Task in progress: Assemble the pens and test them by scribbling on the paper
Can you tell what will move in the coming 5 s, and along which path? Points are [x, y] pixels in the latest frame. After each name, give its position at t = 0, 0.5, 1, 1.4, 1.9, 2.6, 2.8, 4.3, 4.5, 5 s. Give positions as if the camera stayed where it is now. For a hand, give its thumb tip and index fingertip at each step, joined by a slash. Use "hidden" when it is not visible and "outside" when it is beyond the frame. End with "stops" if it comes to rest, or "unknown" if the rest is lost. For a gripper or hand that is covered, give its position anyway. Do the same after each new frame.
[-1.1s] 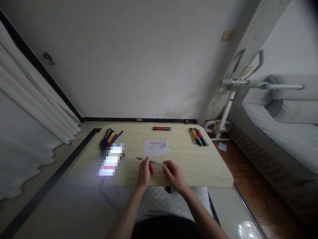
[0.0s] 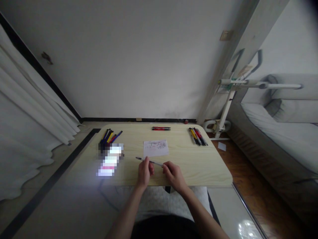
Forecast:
transparent pen barrel: [159, 165] [159, 165] [159, 164] [159, 165] [163, 164] [159, 160] [159, 159] [169, 150] [168, 149] [166, 148]
left hand: [148, 158]/[152, 169] [148, 158]/[152, 169] [148, 158]/[152, 169] [148, 158]/[152, 169] [152, 159]/[157, 165] [151, 159]/[154, 159] [150, 159]/[154, 157] [142, 156]/[147, 156] stops
right hand: [165, 166]/[164, 170] [163, 168]/[163, 166] [164, 168]/[163, 167] [163, 169]/[163, 167] [164, 166]/[164, 164] [161, 162]/[161, 157] [164, 160]/[162, 155] [172, 153]/[174, 152] [171, 152]/[172, 151] [167, 149]/[168, 150]

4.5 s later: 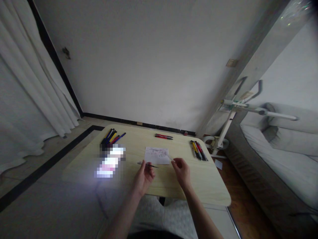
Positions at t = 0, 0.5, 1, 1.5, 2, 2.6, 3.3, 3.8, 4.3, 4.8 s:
thin black ink refill: [154, 167] [153, 167] [152, 170] [149, 173] [153, 171] [159, 168] stops
left hand: [145, 161]/[150, 164] [146, 162]/[151, 164] [146, 162]/[149, 166] [145, 161]/[146, 172] [148, 162]/[150, 168] [154, 166]/[154, 166] stops
right hand: [174, 162]/[174, 161] [170, 158]/[170, 159] [169, 160]/[169, 160] [168, 161]/[168, 161] [164, 173]/[165, 172] [165, 174]/[166, 170] [167, 172]/[168, 172] stops

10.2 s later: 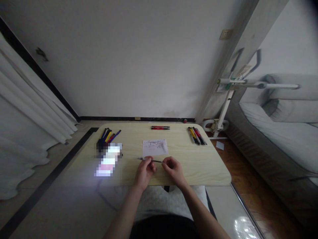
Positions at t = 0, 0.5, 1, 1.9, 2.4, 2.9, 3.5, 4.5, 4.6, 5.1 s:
left hand: [151, 159]/[152, 159] [152, 160]/[154, 159] [152, 160]/[153, 160] [152, 160]/[153, 159] [150, 159]/[152, 159] [148, 158]/[151, 158] stops

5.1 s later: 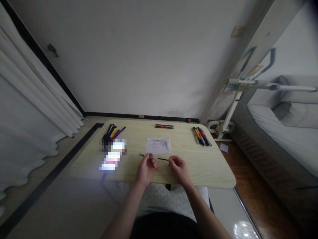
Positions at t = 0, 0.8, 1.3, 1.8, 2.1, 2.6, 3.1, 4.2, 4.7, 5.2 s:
left hand: [149, 155]/[152, 156] [148, 154]/[151, 156] [148, 154]/[151, 156] [149, 154]/[152, 156] [153, 156]/[155, 157] [150, 155]/[153, 154] [148, 154]/[150, 153] [156, 157]/[161, 158] stops

